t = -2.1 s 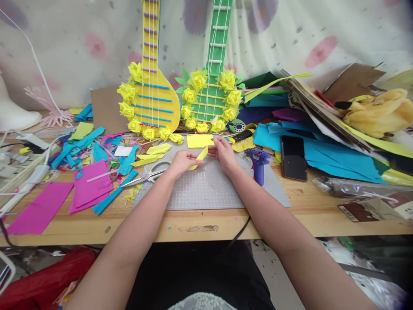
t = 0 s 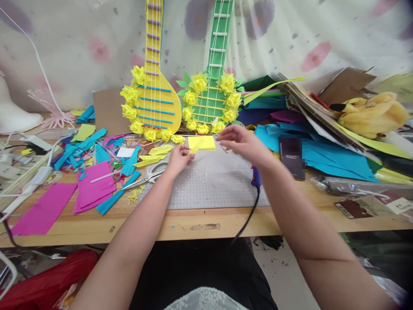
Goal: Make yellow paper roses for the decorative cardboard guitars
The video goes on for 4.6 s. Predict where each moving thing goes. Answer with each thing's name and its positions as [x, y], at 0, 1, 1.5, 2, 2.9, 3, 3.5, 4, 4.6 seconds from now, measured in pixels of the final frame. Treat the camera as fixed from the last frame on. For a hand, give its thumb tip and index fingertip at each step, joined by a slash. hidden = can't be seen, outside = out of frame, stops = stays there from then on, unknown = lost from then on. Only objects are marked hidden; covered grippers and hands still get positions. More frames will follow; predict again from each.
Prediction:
folded yellow paper petal: [196, 148] [194, 148] [192, 148] [179, 148] [157, 149] stops
yellow paper rectangle: [203, 142] [203, 142] [203, 142] [195, 143] [200, 131] [200, 130] [201, 155] [205, 153] [202, 159]
right hand: [223, 142]/[225, 135] [264, 137]/[264, 134] [195, 140]/[203, 135] [199, 146]/[198, 140] [206, 134]/[203, 132] [206, 135]/[205, 133] [205, 156]/[204, 154] [213, 147]/[211, 145] [201, 154]/[200, 147]

